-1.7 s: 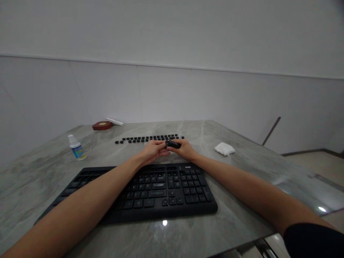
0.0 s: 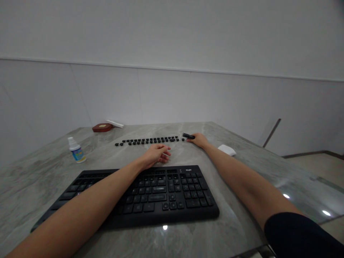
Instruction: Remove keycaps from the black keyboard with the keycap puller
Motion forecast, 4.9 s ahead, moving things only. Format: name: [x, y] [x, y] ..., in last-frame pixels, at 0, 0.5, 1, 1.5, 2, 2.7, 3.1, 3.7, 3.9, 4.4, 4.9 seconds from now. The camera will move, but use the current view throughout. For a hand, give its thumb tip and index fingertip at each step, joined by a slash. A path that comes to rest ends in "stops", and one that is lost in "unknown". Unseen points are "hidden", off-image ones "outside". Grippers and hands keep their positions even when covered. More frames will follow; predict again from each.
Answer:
black keycap puller: [189, 136] [188, 134] [184, 137] [188, 134] [186, 135] [190, 131] [202, 141] [210, 171] [212, 173] [208, 175] [196, 162]
left hand: [169, 147]/[170, 150] [171, 148]/[171, 150] [170, 149]/[171, 151] [170, 149]/[171, 151] [170, 149]/[171, 151] [171, 151]/[172, 152] [179, 166]/[183, 168] [180, 175]/[188, 177] [185, 175]/[188, 178] [186, 172]/[187, 177] [184, 170]/[184, 172]
right hand: [187, 140]/[189, 139] [186, 138]/[187, 137] [184, 140]/[185, 139] [188, 137]/[188, 137] [186, 140]/[186, 138] [188, 133]/[189, 135] [188, 141]/[187, 151] [194, 177]/[190, 178] [196, 175]/[192, 176] [194, 174]/[194, 176] [189, 170]/[190, 175]

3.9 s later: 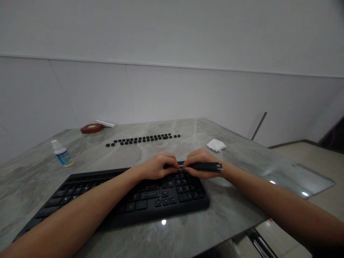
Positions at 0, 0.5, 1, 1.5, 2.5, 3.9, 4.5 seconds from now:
black keycap puller: [203, 167] [199, 169] [188, 158] [184, 163] [192, 148] [186, 185] [188, 148]
left hand: [177, 171]/[180, 173] [178, 168]/[180, 173] [177, 166]/[177, 168] [175, 167]/[175, 168] [182, 174]/[188, 174] [183, 175]/[184, 180] [181, 171]/[188, 172]
right hand: [187, 170]/[184, 171] [186, 169]/[186, 172] [181, 166]/[183, 170] [186, 170]/[193, 171] [185, 160]/[191, 165] [181, 175]/[192, 177] [184, 157]/[192, 162]

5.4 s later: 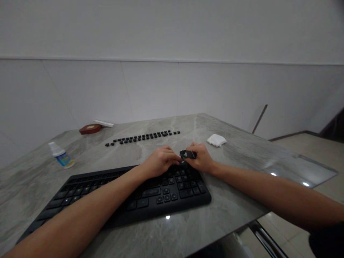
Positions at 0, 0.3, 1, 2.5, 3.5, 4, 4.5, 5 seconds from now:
black keycap puller: [188, 154] [187, 153] [190, 153] [187, 157] [184, 128] [184, 129] [178, 135] [177, 136]
left hand: [179, 161]/[182, 163] [178, 160]/[182, 159] [174, 156]/[180, 155] [174, 154]/[175, 151] [166, 147]/[169, 143] [165, 147]/[169, 146] [164, 148]/[170, 149] [164, 149]/[171, 150]
right hand: [183, 156]/[193, 161] [182, 155]/[190, 160] [184, 156]/[191, 160] [184, 156]/[174, 148] [184, 131]/[185, 131] [183, 132]/[183, 131] [182, 135]/[174, 132] [182, 137]/[173, 134]

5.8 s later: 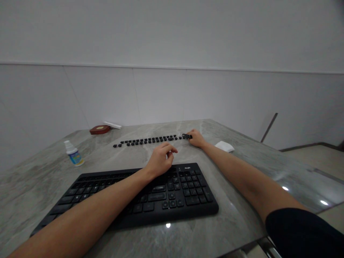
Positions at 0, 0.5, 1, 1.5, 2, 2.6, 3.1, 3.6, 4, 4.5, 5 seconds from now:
black keycap puller: [188, 136] [189, 133] [196, 127] [222, 150] [216, 166] [213, 159] [206, 151] [213, 163] [217, 178] [213, 178] [198, 187]
left hand: [170, 153]/[177, 154] [170, 153]/[177, 154] [169, 156]/[176, 160] [173, 168]/[183, 173] [175, 168]/[184, 175] [177, 170]/[188, 176] [176, 171]/[190, 176] stops
right hand: [191, 139]/[185, 138] [190, 136]/[189, 136] [190, 126]/[188, 130] [200, 155]/[197, 159] [200, 173]/[196, 175] [199, 171]/[197, 173] [200, 163]/[204, 167] [195, 166]/[194, 164] [195, 171]/[197, 167] [193, 169]/[198, 167] [191, 169]/[197, 171]

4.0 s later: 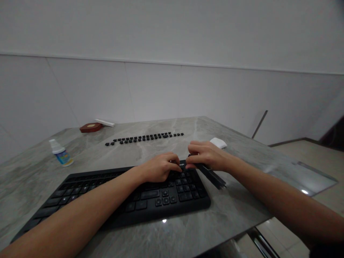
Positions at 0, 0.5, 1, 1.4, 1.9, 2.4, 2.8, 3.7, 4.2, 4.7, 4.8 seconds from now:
black keycap puller: [209, 174] [206, 174] [192, 183] [187, 158] [185, 163] [187, 155] [188, 152] [186, 166] [187, 158] [187, 177] [187, 180]
left hand: [170, 168]/[183, 174] [169, 169]/[183, 174] [170, 169]/[185, 174] [170, 168]/[184, 172] [169, 169]/[181, 173] [170, 168]/[184, 173] [172, 168]/[188, 169] [180, 181]/[188, 177] [181, 181]/[192, 171] [183, 179]/[195, 176] [183, 179]/[196, 176]
right hand: [188, 168]/[190, 164] [187, 166]/[191, 163] [185, 166]/[191, 168] [186, 165]/[194, 166] [191, 164]/[195, 167] [187, 165]/[198, 166] [187, 164]/[198, 164] [192, 165]/[198, 167] [186, 165]/[197, 162] [193, 167]/[196, 170] [193, 168]/[196, 170]

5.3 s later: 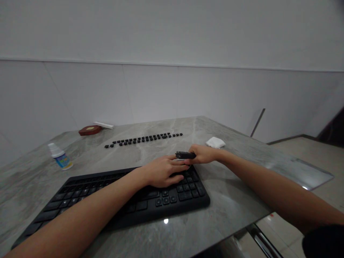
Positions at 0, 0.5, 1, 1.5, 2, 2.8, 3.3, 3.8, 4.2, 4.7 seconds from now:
black keycap puller: [186, 156] [186, 158] [187, 157] [187, 155] [187, 158] [190, 140] [182, 148] stops
left hand: [183, 179]/[192, 171] [183, 177]/[191, 171] [183, 177]/[191, 171] [185, 169]/[189, 171] [181, 168]/[185, 168] [176, 154]/[179, 155] [177, 158]/[179, 156] [177, 160]/[180, 156] [176, 159]/[177, 156] [175, 156]/[181, 154]
right hand: [185, 163]/[198, 162] [186, 165]/[196, 164] [187, 164]/[197, 163] [185, 163]/[195, 162] [185, 162]/[192, 164] [183, 150]/[180, 148] [179, 157]/[180, 158] [181, 159]/[181, 158] [179, 157]/[181, 158] [178, 157]/[181, 159]

